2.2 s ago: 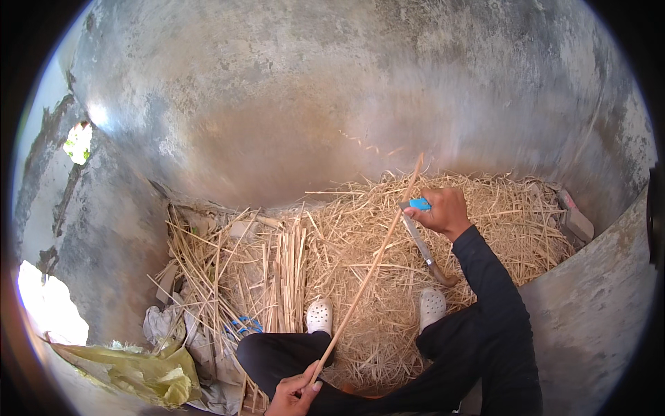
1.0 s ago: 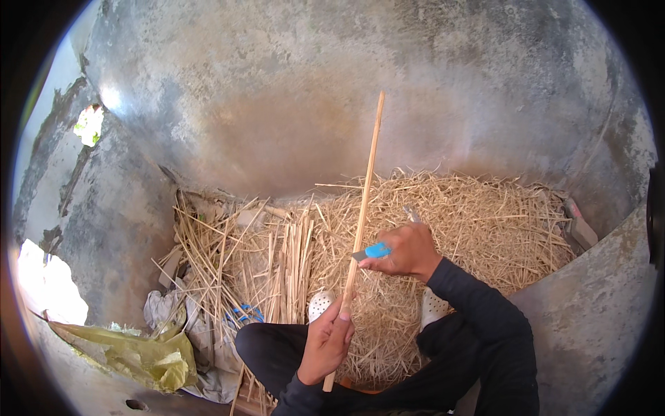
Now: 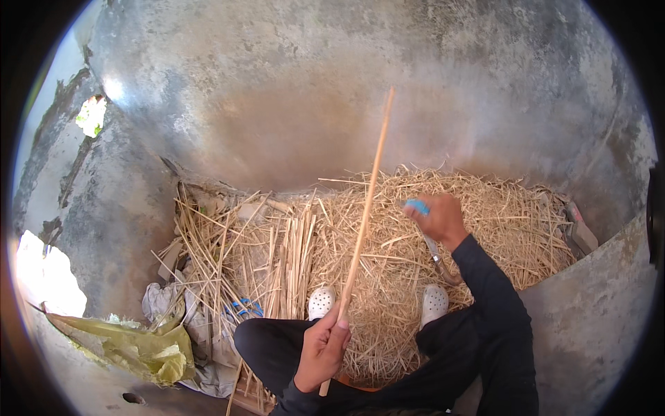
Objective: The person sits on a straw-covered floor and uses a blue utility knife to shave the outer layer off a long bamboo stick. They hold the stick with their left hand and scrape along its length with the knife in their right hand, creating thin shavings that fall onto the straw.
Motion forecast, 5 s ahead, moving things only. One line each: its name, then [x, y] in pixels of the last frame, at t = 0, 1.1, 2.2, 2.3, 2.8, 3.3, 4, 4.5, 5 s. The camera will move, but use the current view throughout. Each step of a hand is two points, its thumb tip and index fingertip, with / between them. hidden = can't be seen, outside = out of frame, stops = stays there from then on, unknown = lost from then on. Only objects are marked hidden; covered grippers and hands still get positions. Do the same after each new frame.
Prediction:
long bamboo stick: [361, 239] [376, 252] [354, 239] [365, 248] [369, 255] [371, 264] [369, 279] [358, 241] [359, 246]
blue utility knife: [418, 206] [403, 214] [392, 243] [385, 261] [390, 232] [393, 223] [456, 191] [379, 264] [384, 249]
left hand: [348, 323]/[350, 301] [358, 331]/[358, 308] [339, 331]/[340, 307] [347, 332]/[348, 309] [352, 334]/[356, 314] [353, 343]/[358, 324] [348, 356]/[359, 343] [346, 312]/[360, 303] [349, 324]/[360, 311]
right hand: [402, 213]/[424, 219] [379, 235]/[407, 229] [374, 257]/[406, 251] [368, 274]/[398, 258] [373, 246]/[398, 236] [377, 236]/[409, 225] [436, 185]/[450, 203] [364, 283]/[398, 262] [368, 257]/[402, 243]

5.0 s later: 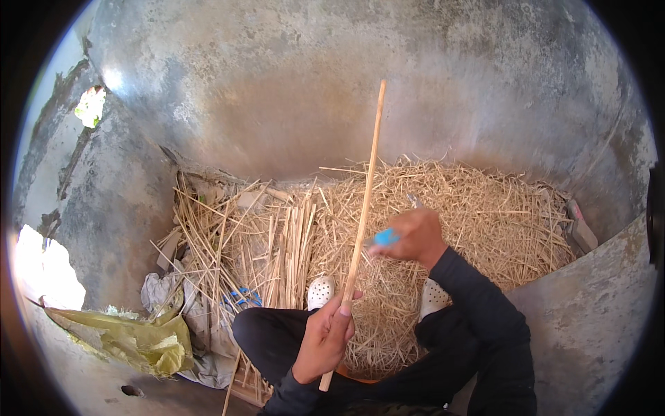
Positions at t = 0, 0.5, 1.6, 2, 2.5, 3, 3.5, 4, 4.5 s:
long bamboo stick: [361, 234] [360, 230] [362, 254] [366, 247] [376, 278] [363, 239] [365, 250] [383, 279] [378, 258]
blue utility knife: [386, 238] [379, 261] [388, 226] [390, 232] [452, 186] [383, 245] [381, 258] [430, 186] [440, 187]
left hand: [349, 314]/[361, 301] [348, 305]/[359, 290] [348, 327]/[357, 312] [351, 333]/[356, 317] [339, 360]/[348, 346] [347, 331]/[352, 313] [345, 336]/[350, 321] [351, 367]/[359, 347] [348, 350]/[354, 335]
right hand: [370, 246]/[404, 232] [363, 270]/[394, 253] [371, 241]/[397, 234] [373, 247]/[407, 231] [434, 178]/[450, 190] [366, 258]/[400, 243] [362, 280]/[396, 255] [413, 189]/[440, 191] [432, 183]/[432, 197]

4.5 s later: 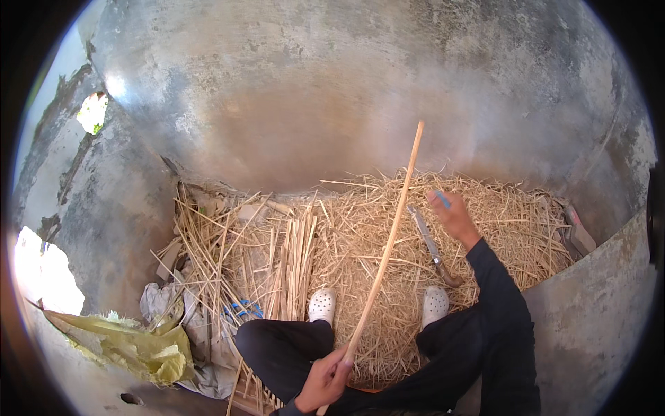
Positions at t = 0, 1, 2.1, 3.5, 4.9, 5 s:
long bamboo stick: [382, 268] [397, 214] [363, 250] [354, 272] [376, 275] [368, 269]
blue utility knife: [443, 199] [422, 204] [384, 239] [383, 249] [408, 212] [387, 246]
left hand: [353, 358]/[359, 344] [375, 262]/[388, 265] [354, 294]/[361, 297] [351, 328]/[358, 311] [362, 341]/[364, 321] [358, 341]/[360, 321]
right hand: [434, 194]/[434, 208] [402, 205]/[400, 219] [367, 257]/[401, 238] [368, 262]/[399, 252] [390, 225]/[415, 223] [377, 245]/[399, 236]

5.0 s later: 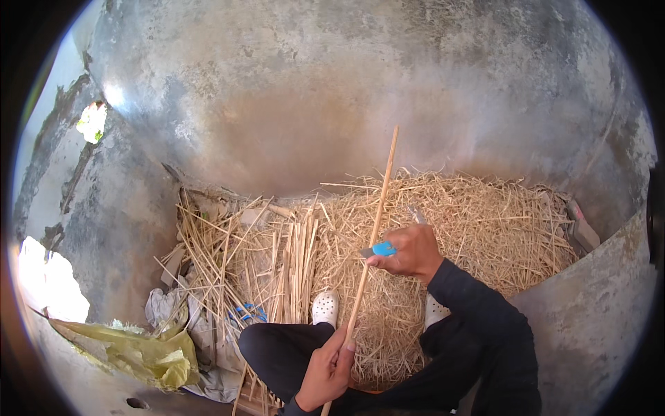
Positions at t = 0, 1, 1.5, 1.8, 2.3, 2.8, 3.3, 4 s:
long bamboo stick: [365, 274] [350, 274] [357, 269] [362, 268] [370, 285] [379, 295] [358, 270] [364, 268]
blue utility knife: [383, 250] [388, 246] [377, 260] [391, 218] [406, 202] [428, 197] [394, 250] [390, 230]
left hand: [357, 345]/[359, 325] [345, 322]/[351, 304] [352, 327]/[350, 301] [351, 333]/[348, 307] [353, 351]/[349, 324] [357, 363]/[360, 342] [348, 320]/[357, 302] [348, 326]/[367, 313]
right hand: [373, 249]/[396, 239] [374, 253]/[402, 247] [360, 284]/[393, 262] [375, 234]/[409, 226] [383, 220]/[411, 221] [418, 190]/[437, 191] [386, 252]/[401, 244] [372, 244]/[402, 238]

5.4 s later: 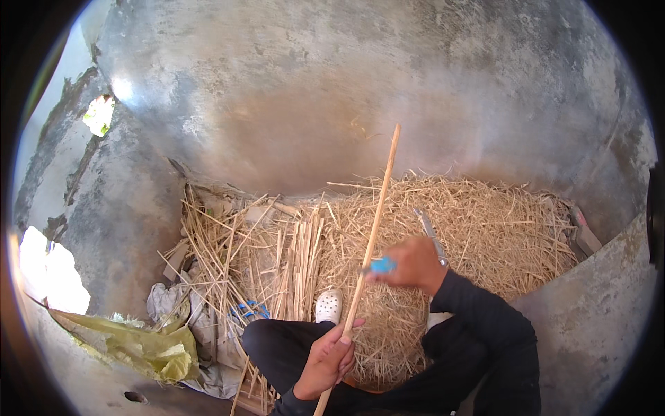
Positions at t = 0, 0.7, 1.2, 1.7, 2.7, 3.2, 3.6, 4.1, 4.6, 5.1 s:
long bamboo stick: [365, 270] [374, 278] [380, 311] [372, 276] [374, 271] [389, 286] [366, 285] [372, 269] [376, 271] [412, 299]
blue utility knife: [382, 266] [406, 223] [484, 198] [393, 260] [393, 257] [433, 202] [458, 191] [394, 247] [407, 224] [475, 188]
left hand: [350, 337]/[364, 322] [358, 351]/[365, 335] [345, 380]/[355, 370] [358, 338]/[365, 320] [358, 343]/[358, 325] [366, 356]/[371, 339] [350, 349]/[356, 334] [360, 331]/[364, 311] [361, 343]/[363, 326] [358, 385]/[367, 368]
right hand: [371, 267]/[401, 257] [389, 232]/[421, 226] [471, 182]/[481, 200] [381, 267]/[404, 256] [376, 277]/[406, 257] [416, 207]/[441, 205] [445, 187]/[459, 207] [376, 266]/[407, 256] [389, 233]/[419, 228] [456, 179]/[471, 198]

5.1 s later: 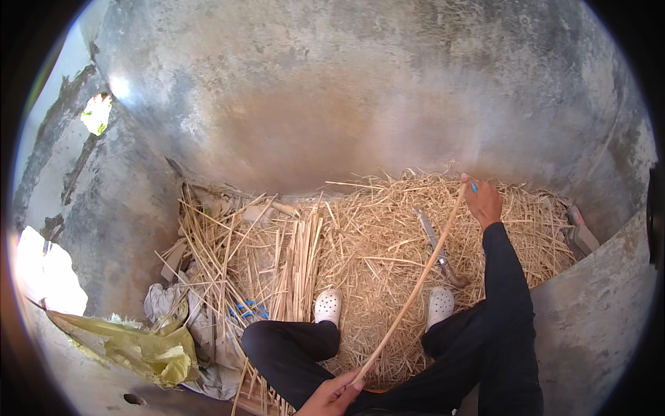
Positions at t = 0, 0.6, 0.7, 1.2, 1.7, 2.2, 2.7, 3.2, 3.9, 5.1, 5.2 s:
long bamboo stick: [414, 297] [381, 271] [372, 266] [373, 265] [384, 283] [373, 292] [380, 290] [374, 310] [372, 264] [381, 278] [392, 281]
blue utility knife: [474, 187] [418, 209] [398, 235] [398, 237] [427, 203] [461, 198] [433, 204] [483, 191] [389, 259] [413, 215] [430, 204]
left hand: [362, 384]/[370, 367] [358, 344]/[359, 322] [356, 341]/[354, 320] [356, 337]/[352, 314] [357, 355]/[354, 333] [338, 370]/[343, 353] [337, 374]/[339, 358] [328, 389]/[332, 372] [354, 327]/[366, 314] [363, 351]/[367, 332] [363, 355]/[369, 336]
right hand: [455, 178]/[469, 197] [395, 225]/[416, 226] [386, 241]/[407, 236] [384, 246]/[412, 241] [409, 208]/[429, 216] [446, 192]/[462, 211] [417, 210]/[444, 212] [467, 181]/[477, 201] [372, 273]/[402, 258] [399, 220]/[422, 223] [402, 216]/[420, 220]

